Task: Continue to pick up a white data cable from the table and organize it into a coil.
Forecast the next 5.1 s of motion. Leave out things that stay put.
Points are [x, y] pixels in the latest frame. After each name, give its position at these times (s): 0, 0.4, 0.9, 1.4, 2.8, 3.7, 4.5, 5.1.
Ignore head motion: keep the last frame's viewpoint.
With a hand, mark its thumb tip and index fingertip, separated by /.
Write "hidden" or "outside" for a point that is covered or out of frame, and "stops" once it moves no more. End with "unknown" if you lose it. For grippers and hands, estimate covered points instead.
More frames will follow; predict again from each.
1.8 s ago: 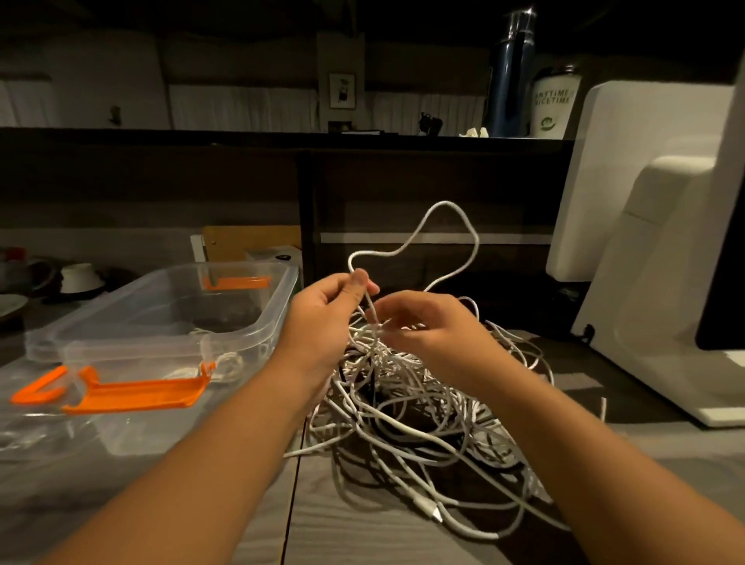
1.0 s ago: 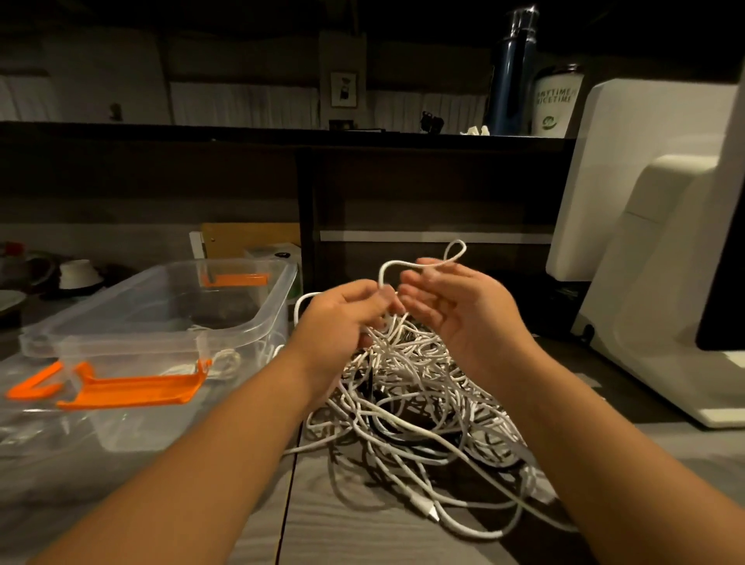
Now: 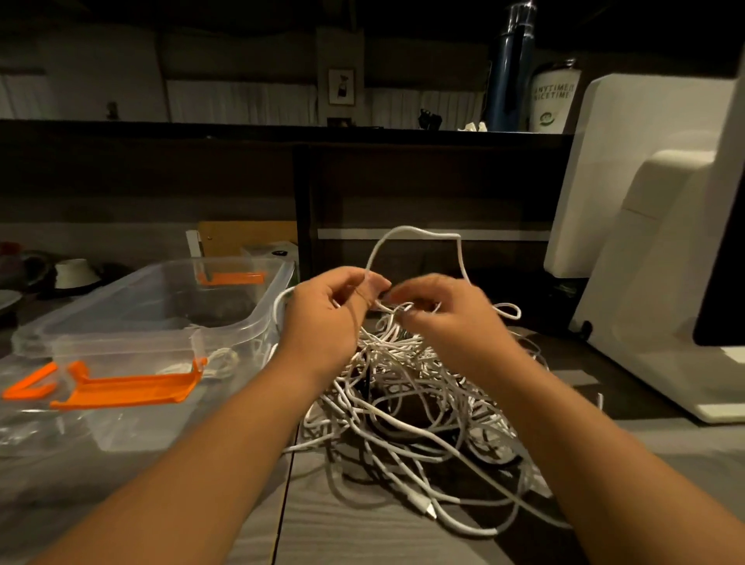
white data cable: [405, 230] [457, 239] [463, 242] [479, 231] [405, 268] [416, 316] [372, 274] [356, 329]
left hand: [376, 274]/[388, 281] [416, 319]/[414, 315] [389, 299]/[396, 311] [398, 308]/[410, 313] [359, 282]/[375, 303] [406, 278]/[405, 319] [359, 267]/[380, 299] [340, 264]/[374, 282]
right hand: [396, 308]/[383, 300] [415, 272]/[404, 269] [413, 276]/[396, 290] [444, 251]/[422, 261] [429, 263]/[428, 265] [388, 325]/[390, 314] [387, 299]/[385, 318] [347, 349]/[342, 354]

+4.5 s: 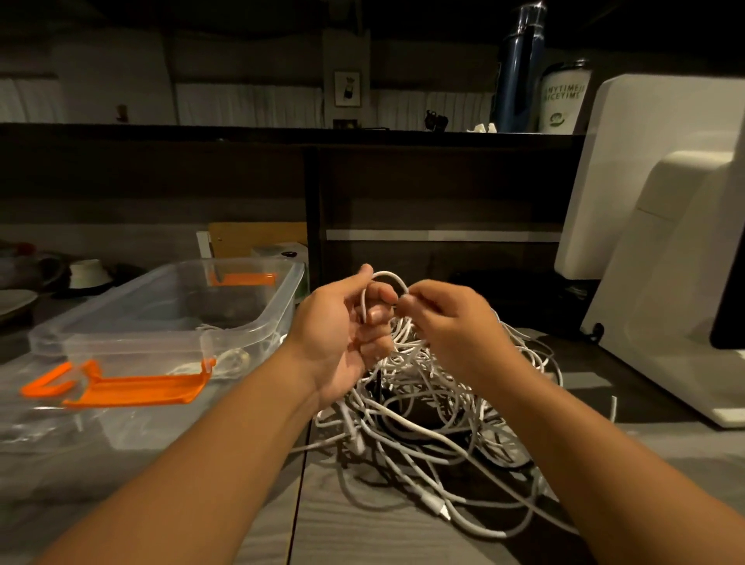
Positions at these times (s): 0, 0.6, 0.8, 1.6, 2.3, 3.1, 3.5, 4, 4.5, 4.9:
white data cable: [385, 275] [369, 329] [383, 272] [400, 292] [352, 283] [412, 284] [365, 293] [368, 282] [401, 305] [381, 284]
left hand: [373, 268]/[395, 300] [354, 265]/[387, 283] [379, 266]/[403, 292] [394, 283]/[409, 347] [348, 244]/[391, 268] [413, 289]/[428, 334] [364, 248]/[401, 288] [410, 296]/[397, 309] [443, 324]/[425, 336] [395, 318]/[415, 300]
right hand: [400, 299]/[398, 318] [361, 350]/[355, 354] [384, 323]/[392, 338] [413, 277]/[418, 279] [362, 372]/[367, 381] [422, 275]/[414, 280] [376, 343]/[370, 362] [378, 342]/[384, 355] [422, 280]/[417, 278] [400, 336]/[381, 347]

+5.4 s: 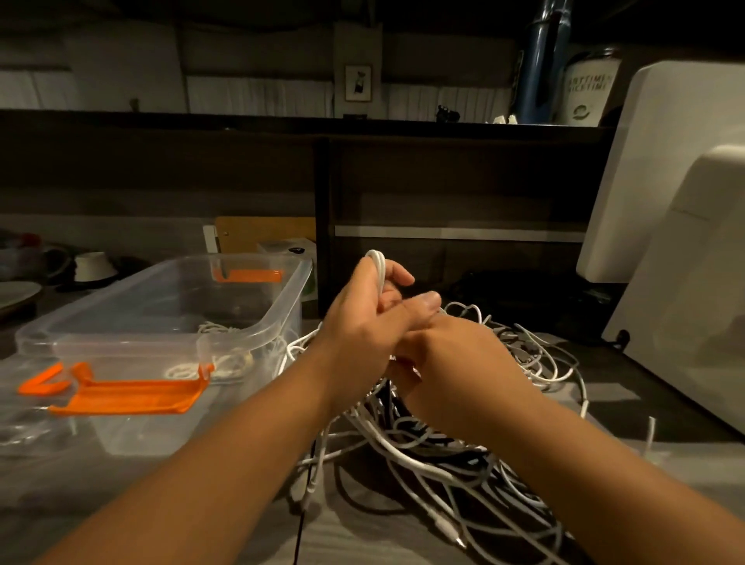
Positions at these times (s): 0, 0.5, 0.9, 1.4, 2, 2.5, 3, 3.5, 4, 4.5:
white data cable: [378, 270] [397, 308] [413, 302] [372, 260] [397, 285] [409, 311] [406, 273] [366, 261] [377, 287] [405, 299]
left hand: [433, 302]/[415, 287] [450, 336]/[418, 336] [447, 354]/[447, 343] [403, 285]/[421, 276] [453, 313]/[419, 321] [465, 344]/[440, 338] [406, 267]/[426, 314] [417, 282]/[407, 270] [430, 286]/[410, 309] [432, 298]/[428, 332]
right hand: [382, 353]/[375, 360] [426, 283]/[423, 308] [427, 276]/[418, 287] [374, 365]/[388, 384] [414, 346]/[406, 345] [421, 291]/[426, 305] [421, 282]/[409, 302] [359, 384]/[344, 373] [395, 319]/[401, 327] [420, 291]/[422, 291]

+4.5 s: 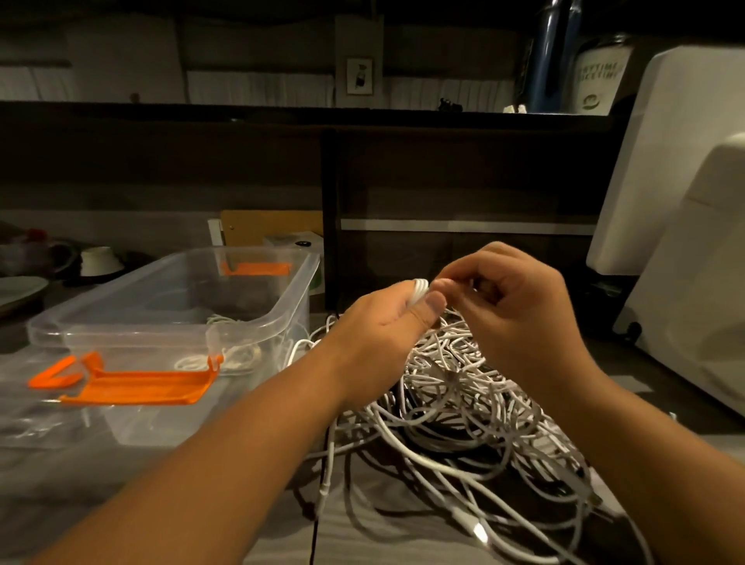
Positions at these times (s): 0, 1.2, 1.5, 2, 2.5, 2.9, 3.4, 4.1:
white data cable: [419, 291] [404, 260] [400, 269] [396, 277] [421, 309] [404, 301] [405, 274] [413, 295]
left hand: [447, 289]/[442, 324] [395, 247]/[415, 296] [390, 252]/[416, 302] [441, 271]/[426, 301] [477, 329]/[451, 337] [463, 332]/[420, 330] [416, 271]/[415, 319] [400, 267]/[394, 279]
right hand: [434, 283]/[436, 283] [425, 294]/[412, 307] [397, 328]/[388, 337] [390, 350]/[379, 357] [423, 341]/[411, 294] [425, 302]/[442, 298] [425, 320]/[415, 272] [421, 294]/[410, 311]

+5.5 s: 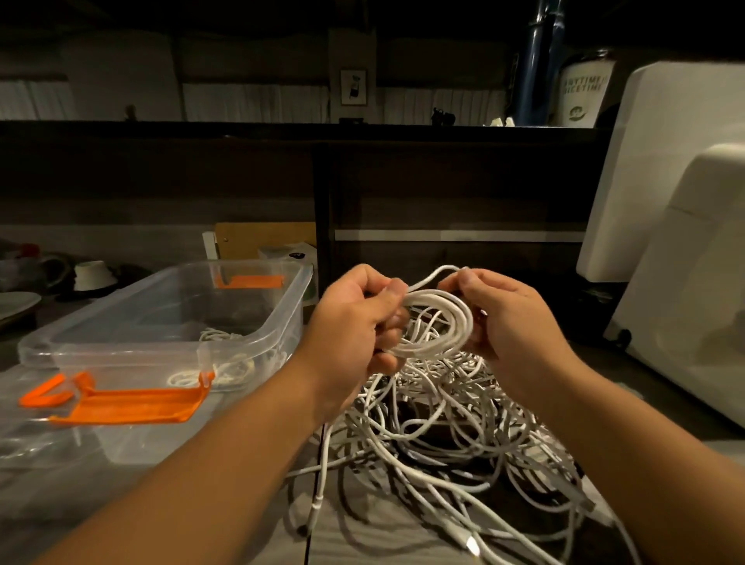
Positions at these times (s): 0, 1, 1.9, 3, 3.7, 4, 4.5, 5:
white data cable: [431, 322] [401, 310] [436, 338] [403, 317] [414, 329] [405, 332] [429, 335] [440, 332]
left hand: [397, 283]/[395, 298] [384, 284]/[385, 295] [447, 358]/[466, 324] [396, 312]/[398, 316] [417, 336]/[408, 330] [409, 324]/[409, 333] [424, 340]/[426, 336] [425, 338]/[429, 302]
right hand: [459, 275]/[436, 294] [411, 315]/[413, 325] [435, 297]/[430, 316] [414, 327]/[418, 345] [420, 311]/[418, 308] [408, 330]/[401, 324] [426, 302]/[430, 303] [435, 308]/[430, 329]

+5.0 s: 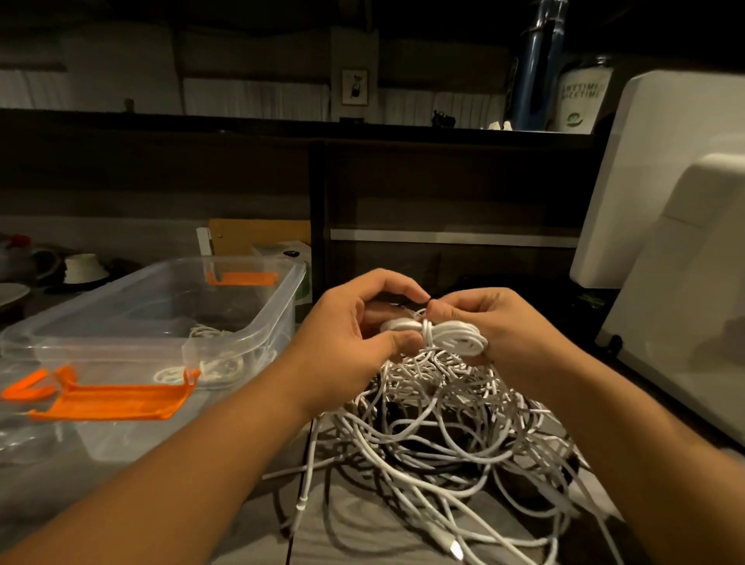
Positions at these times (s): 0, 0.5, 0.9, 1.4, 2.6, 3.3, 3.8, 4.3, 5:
white data cable: [431, 334] [400, 300] [393, 323] [414, 343] [387, 309] [402, 336] [413, 345] [404, 317] [403, 306]
left hand: [415, 340]/[420, 304] [382, 304]/[391, 294] [389, 317]/[401, 314] [424, 363]/[418, 331] [393, 320]/[391, 302] [407, 349]/[413, 326] [418, 361]/[417, 337] [411, 325]/[418, 304] [399, 315]/[405, 297]
right hand: [426, 310]/[421, 331] [407, 328]/[402, 344] [408, 323]/[406, 329] [417, 320]/[416, 319] [398, 330]/[394, 341] [400, 322]/[408, 319] [418, 328]/[413, 348] [425, 324]/[407, 325] [429, 308]/[427, 310]

